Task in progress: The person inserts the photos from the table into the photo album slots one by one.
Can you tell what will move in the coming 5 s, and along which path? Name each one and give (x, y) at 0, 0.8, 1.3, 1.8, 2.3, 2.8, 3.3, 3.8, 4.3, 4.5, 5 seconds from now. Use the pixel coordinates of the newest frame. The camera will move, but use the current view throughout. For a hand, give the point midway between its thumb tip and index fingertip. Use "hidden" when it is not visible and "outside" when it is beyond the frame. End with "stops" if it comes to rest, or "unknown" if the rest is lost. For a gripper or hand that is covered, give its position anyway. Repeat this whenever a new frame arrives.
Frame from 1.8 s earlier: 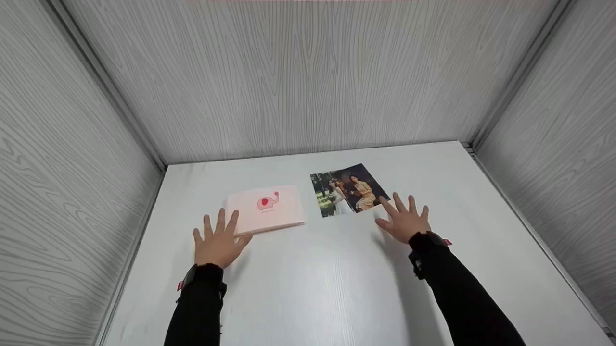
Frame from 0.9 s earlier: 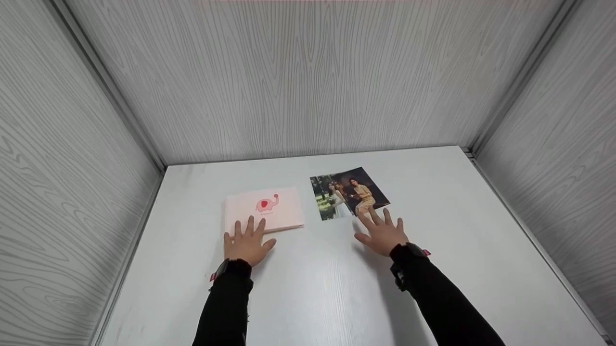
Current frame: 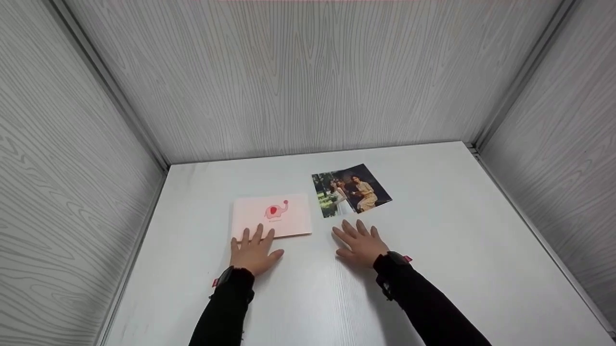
pink elephant photo album: (273, 215) (284, 224) (287, 226) (292, 229) (305, 234) (315, 240) (320, 243) stops
right hand: (332, 235) (322, 244) (325, 247) (325, 247) (326, 245) (332, 240) (335, 241) (334, 243) (341, 232) (347, 231) (373, 219)

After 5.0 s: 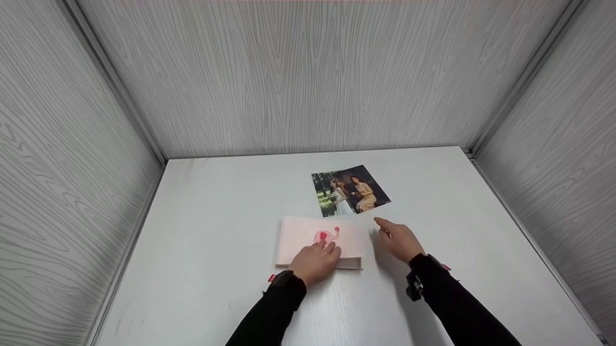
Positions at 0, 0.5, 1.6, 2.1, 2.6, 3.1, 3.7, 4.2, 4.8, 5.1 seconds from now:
pink elephant photo album: (321, 241) (320, 240) (302, 232) (287, 238) (288, 243) (299, 246) (317, 251) (329, 254) (337, 256) (339, 257)
left hand: (329, 249) (322, 230) (253, 223) (224, 232) (207, 241) (214, 250) (235, 264) (252, 266) (259, 269) (263, 270)
right hand: (373, 220) (377, 222) (344, 245) (351, 246) (355, 249) (363, 248) (380, 247) (393, 249) (407, 252) (408, 251)

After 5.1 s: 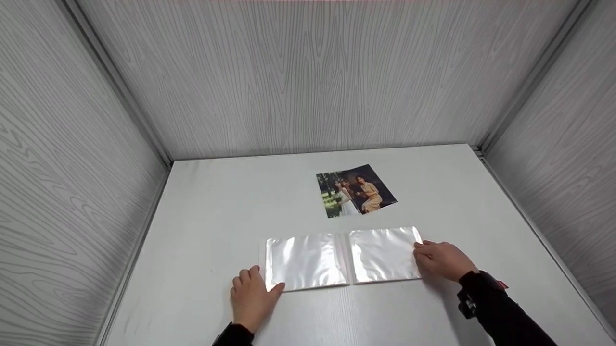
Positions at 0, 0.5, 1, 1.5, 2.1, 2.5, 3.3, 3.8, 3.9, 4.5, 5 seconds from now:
dark portrait photo of seated woman: (367, 188) (367, 188) (367, 188) (367, 188) (367, 188) (367, 192) (376, 203) (376, 204) (376, 204) (399, 204) (413, 207)
left hand: (267, 272) (270, 271) (284, 257) (292, 258) stops
right hand: (415, 252) (416, 249) (401, 229) (375, 211) (360, 215) (363, 219) (383, 227) (388, 229) (390, 229) (410, 228) (427, 231)

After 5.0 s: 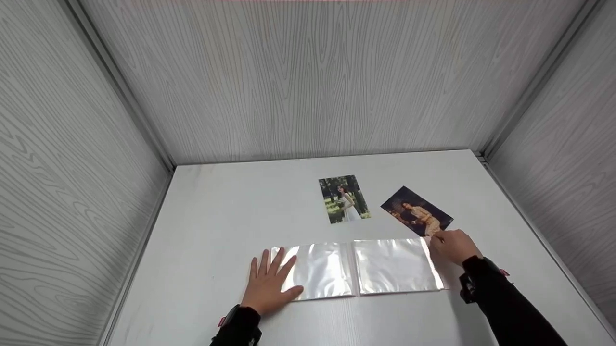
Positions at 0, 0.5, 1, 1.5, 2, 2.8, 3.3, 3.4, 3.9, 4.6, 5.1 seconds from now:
dark portrait photo of seated woman: (417, 213) (424, 224) (431, 229) (438, 233) (438, 233) (437, 235) (440, 239) (443, 241) (455, 246) stops
right hand: (430, 238) (447, 243) (457, 247) (464, 250) (453, 223) (437, 229) (442, 238) (444, 240) (449, 236) (460, 238) (452, 242)

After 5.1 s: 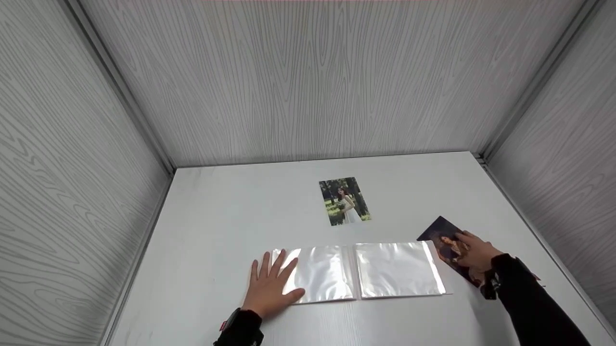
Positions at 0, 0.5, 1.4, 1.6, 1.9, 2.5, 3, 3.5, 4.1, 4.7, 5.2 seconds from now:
dark portrait photo of seated woman: (457, 250) (455, 250) (469, 264) (468, 264) (468, 263) (470, 265) (470, 261) (473, 263) (476, 267) (479, 271) (479, 273)
right hand: (453, 244) (462, 239) (458, 251) (474, 236) (475, 242) (464, 240) (452, 238) (457, 242) (458, 247) stops

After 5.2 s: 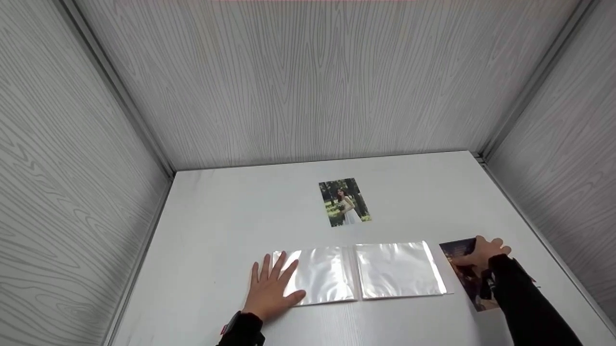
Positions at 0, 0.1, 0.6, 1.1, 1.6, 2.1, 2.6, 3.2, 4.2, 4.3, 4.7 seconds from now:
dark portrait photo of seated woman: (479, 272) (480, 271) (479, 273) (480, 274) (478, 274) (477, 267) (470, 253) (473, 256) (479, 244) (481, 242) (485, 228)
right hand: (461, 247) (462, 244) (465, 251) (469, 252) (471, 256) (463, 246) (471, 245) (477, 253) (492, 240) (497, 236) (507, 222)

